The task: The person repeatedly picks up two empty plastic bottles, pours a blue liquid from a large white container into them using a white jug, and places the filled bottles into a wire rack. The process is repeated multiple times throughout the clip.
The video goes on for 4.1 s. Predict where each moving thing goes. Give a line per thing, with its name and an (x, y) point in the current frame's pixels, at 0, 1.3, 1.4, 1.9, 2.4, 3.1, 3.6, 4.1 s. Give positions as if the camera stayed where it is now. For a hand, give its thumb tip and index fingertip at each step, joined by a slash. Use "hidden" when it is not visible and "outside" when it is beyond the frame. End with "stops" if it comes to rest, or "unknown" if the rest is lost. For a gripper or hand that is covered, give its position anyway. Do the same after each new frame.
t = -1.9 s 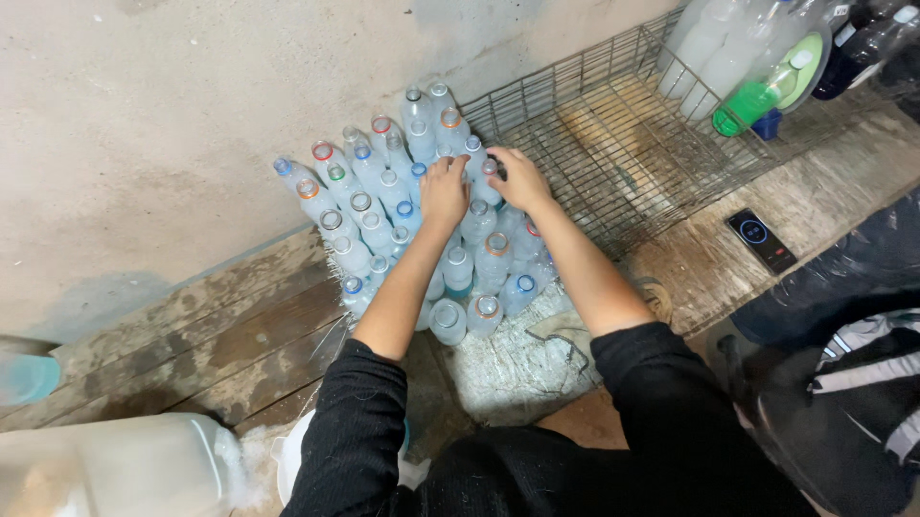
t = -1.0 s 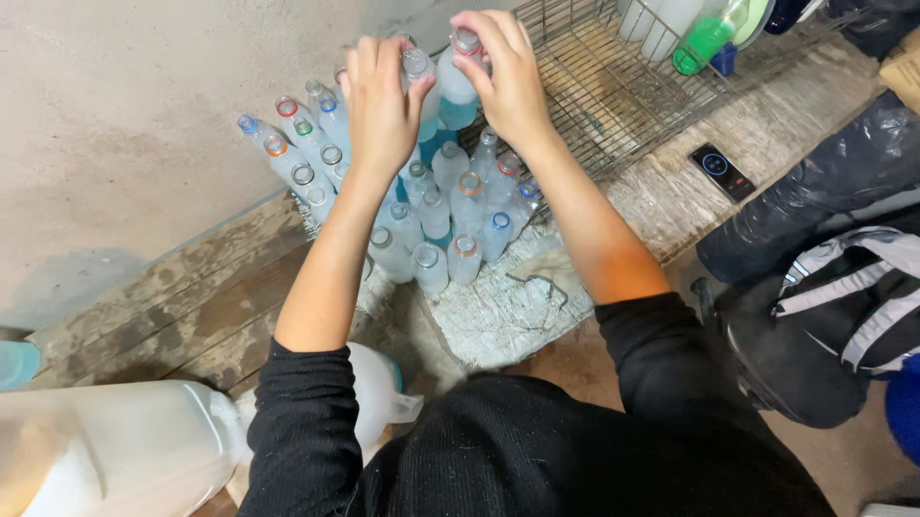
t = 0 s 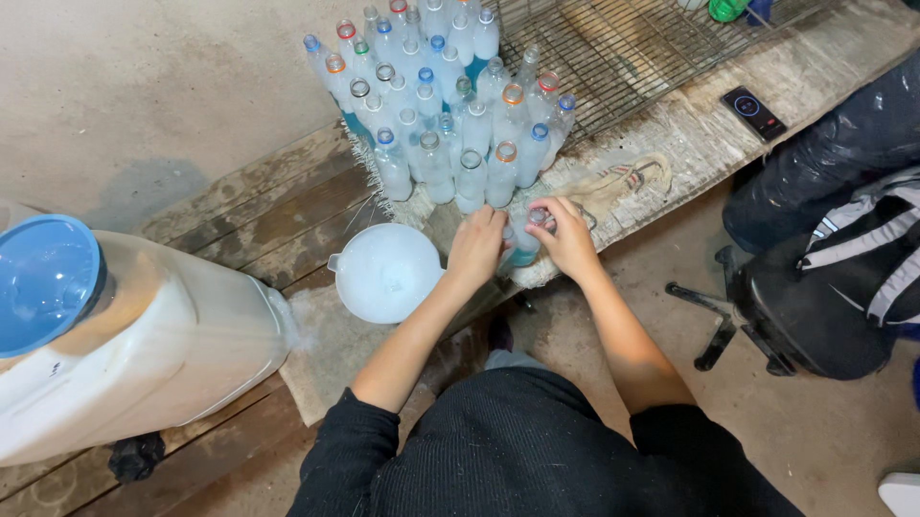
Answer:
clear ribbed bottle with grey neck: (502, 247) (496, 307) (490, 321) (399, 372) (315, 342) (265, 344) (246, 337) (223, 326)
clear bottle with red neck ring: (529, 236) (529, 291) (523, 305) (503, 315) (509, 236) (505, 186) (501, 175) (489, 156)
left hand: (509, 248)/(504, 222) (517, 323)/(498, 288) (509, 340)/(492, 303) (423, 387)/(398, 359) (342, 358)/(309, 328) (277, 325)/(272, 313) (252, 315)/(255, 304) (234, 301)/(238, 292)
right hand: (527, 230)/(532, 204) (513, 315)/(520, 278) (502, 331)/(507, 293) (480, 337)/(496, 293) (500, 252)/(487, 222) (507, 205)/(474, 179) (503, 197)/(467, 169) (482, 160)/(453, 153)

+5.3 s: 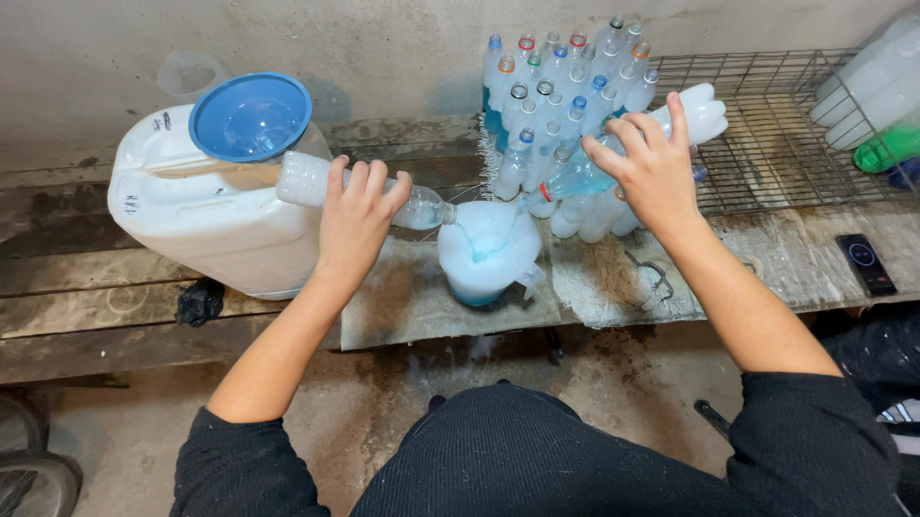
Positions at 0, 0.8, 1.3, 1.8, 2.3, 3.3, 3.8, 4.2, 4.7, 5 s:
clear ribbed bottle with grey neck: (362, 192) (366, 202) (385, 228) (468, 270) (575, 202) (648, 67) (631, 103) hidden hidden hidden
clear bottle with red neck ring: (635, 146) (639, 141) (619, 200) (596, 293) (678, 247) (685, 87) (647, 115) stops
clear bottle with white neck ring: hidden hidden hidden hidden hidden hidden hidden hidden (602, 106) (632, 71)
clear bottle with blue-white neck: (640, 95) (640, 95) (640, 95) (640, 95) (640, 95) (640, 95) (640, 95) (640, 95) (633, 101) (665, 60)
left hand: (382, 192)/(398, 176) (381, 202)/(402, 186) (392, 255)/(400, 209) (491, 306)/(473, 249) (602, 222)/(574, 175) (659, 83)/(646, 44) (638, 122)/(625, 91) (642, 84)/(635, 68) (610, 100)/(615, 88) (640, 60)/(646, 47)
right hand: (617, 140)/(589, 141) (615, 135)/(588, 137) (607, 221)/(597, 176) (566, 304)/(599, 270) (693, 258)/(696, 219) (661, 95)/(695, 64) (638, 115)/(642, 100) (637, 92)/(645, 81) (622, 107)/(626, 92) (656, 63)/(663, 42)

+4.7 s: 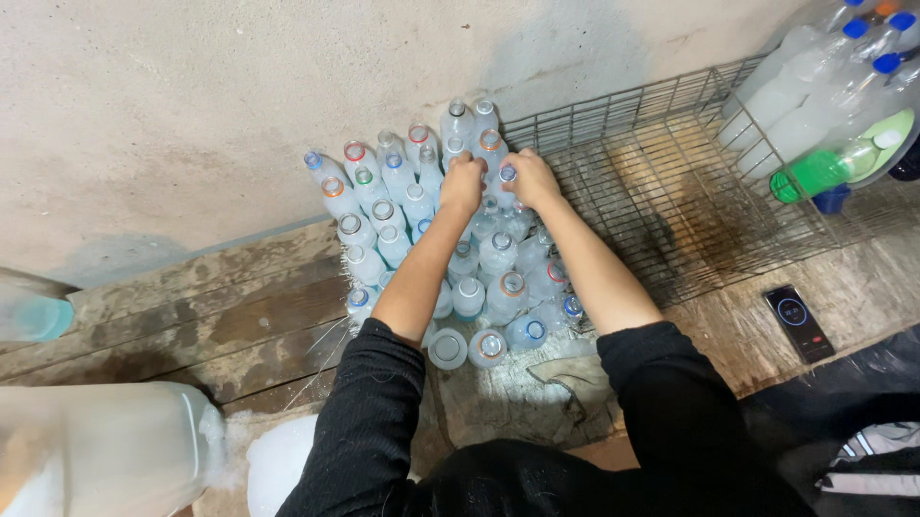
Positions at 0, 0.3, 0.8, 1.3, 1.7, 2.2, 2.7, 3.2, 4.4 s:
clear bottle with white neck ring: (473, 194) (482, 176) (410, 264) outside outside outside (245, 495) (219, 500) outside
clear bottle with blue-white neck: (505, 187) (511, 173) (488, 263) (425, 496) (420, 492) (436, 479) (448, 446) (431, 458) (389, 503)
left hand: (482, 185)/(483, 171) (489, 160)/(492, 146) (418, 232)/(420, 198) (138, 502)/(121, 478) outside outside (276, 495)/(239, 482) (238, 500)/(210, 486) outside
right hand: (500, 186)/(500, 168) (511, 160)/(511, 135) (508, 191)/(515, 158) (461, 434)/(452, 397) (447, 465)/(443, 434) (445, 461)/(457, 424) (428, 444)/(464, 400) (448, 432)/(429, 403) (397, 428)/(367, 423)

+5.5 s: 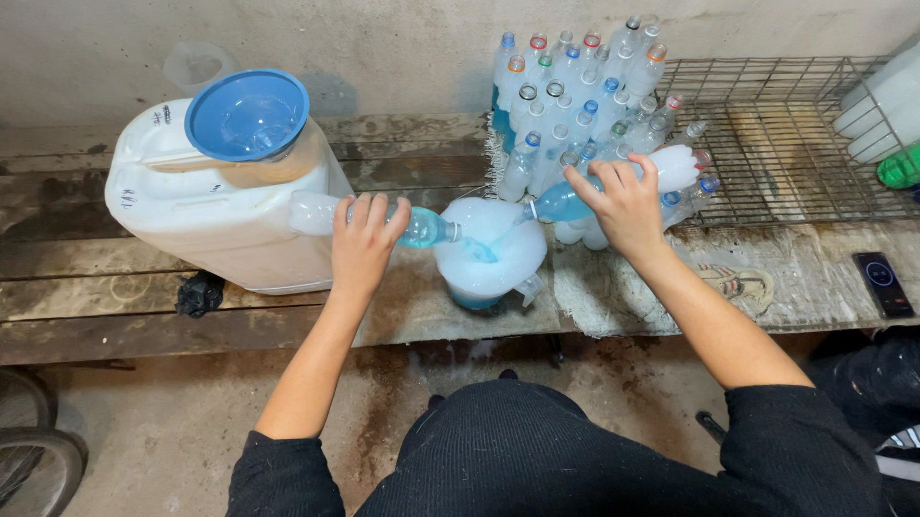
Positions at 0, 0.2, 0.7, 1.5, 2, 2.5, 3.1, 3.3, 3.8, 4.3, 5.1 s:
clear bottle with white neck ring: (374, 221) (371, 219) (370, 216) (367, 213) (372, 209) (384, 202) (411, 248) (441, 262) (544, 257) (679, 102) (642, 59)
clear bottle with blue-white neck: (615, 187) (615, 185) (614, 184) (618, 183) (613, 175) (597, 169) (584, 232) (592, 272) (638, 295) (758, 171) (695, 60)
left hand: (390, 206)/(399, 205) (387, 202)/(396, 202) (390, 201)/(400, 199) (389, 201)/(396, 198) (398, 200)/(408, 196) (412, 201)/(420, 195) (413, 270)/(408, 227) (461, 297)/(439, 244) (568, 284)/(546, 228) (688, 130)/(679, 75) (650, 73)/(642, 34)
right hand: (594, 174)/(571, 170) (595, 174)/(571, 170) (592, 173)/(570, 170) (591, 172)/(571, 168) (578, 166)/(559, 166) (550, 173)/(536, 169) (570, 259)/(583, 208) (564, 286)/(603, 234) (605, 310)/(663, 258) (732, 183)/(793, 139) (674, 70)/(716, 37)

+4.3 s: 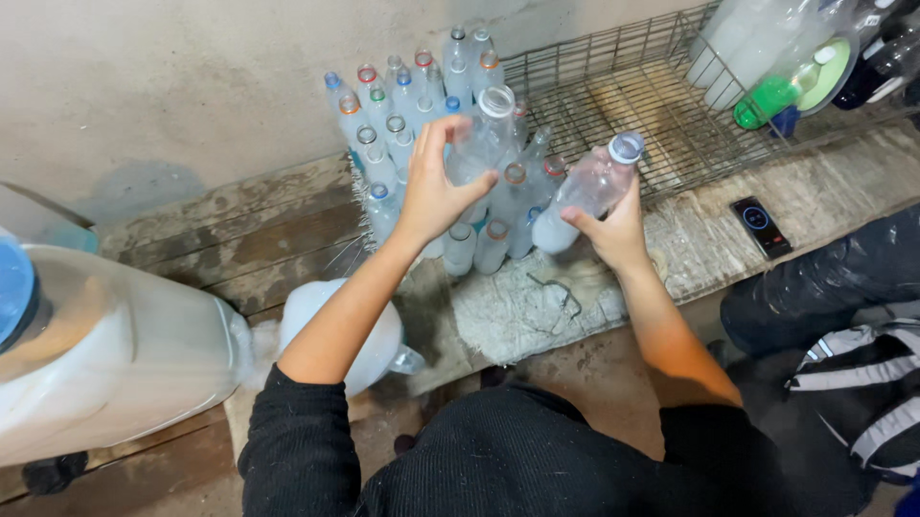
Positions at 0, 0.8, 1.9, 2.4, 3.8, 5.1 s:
clear bottle with white neck ring: (479, 151) (468, 77) hidden hidden hidden hidden
clear bottle with blue-white neck: (585, 197) (518, 70) hidden (498, 111) stops
clear bottle with white neck ring: hidden hidden (452, 91) (469, 67) (486, 301) (455, 338)
large clear bottle with orange neck ring: (487, 78) (487, 78) (485, 86) (500, 58) (510, 290) (510, 313)
left hand: (498, 177)/(469, 123) (481, 88)/(458, 51) (457, 90)/(456, 72) (472, 50)/(473, 24) (487, 307)/(483, 288) (490, 361)/(453, 320)
right hand: (566, 213)/(612, 152) (504, 80)/(535, 37) (479, 86)/(480, 60) (497, 43)/(501, 17) (506, 300)/(502, 274) (493, 360)/(499, 277)

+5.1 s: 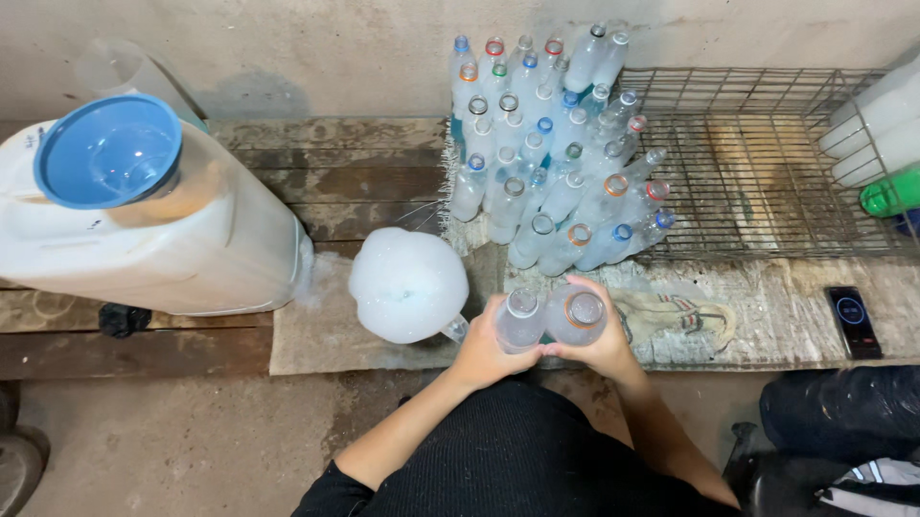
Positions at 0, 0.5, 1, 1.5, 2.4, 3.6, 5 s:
clear bottle with white neck ring: (519, 322) (366, 340) (298, 315) (292, 301) (269, 293) (270, 265) (437, 364)
large clear bottle with orange neck ring: (575, 316) (519, 298) (554, 286) (554, 267) (568, 242) (503, 214) (537, 378)
left hand: (545, 355)/(519, 304) (388, 368)/(356, 310) (315, 337)/(320, 265) (303, 287)/(335, 257) (286, 273)/(324, 247) (311, 267)/(335, 245) (457, 405)/(448, 326)
right hand: (544, 356)/(575, 278) (490, 319)/(509, 259) (526, 305)/(512, 250) (530, 292)/(499, 239) (539, 265)/(501, 225) (447, 236)/(413, 233) (506, 405)/(559, 336)

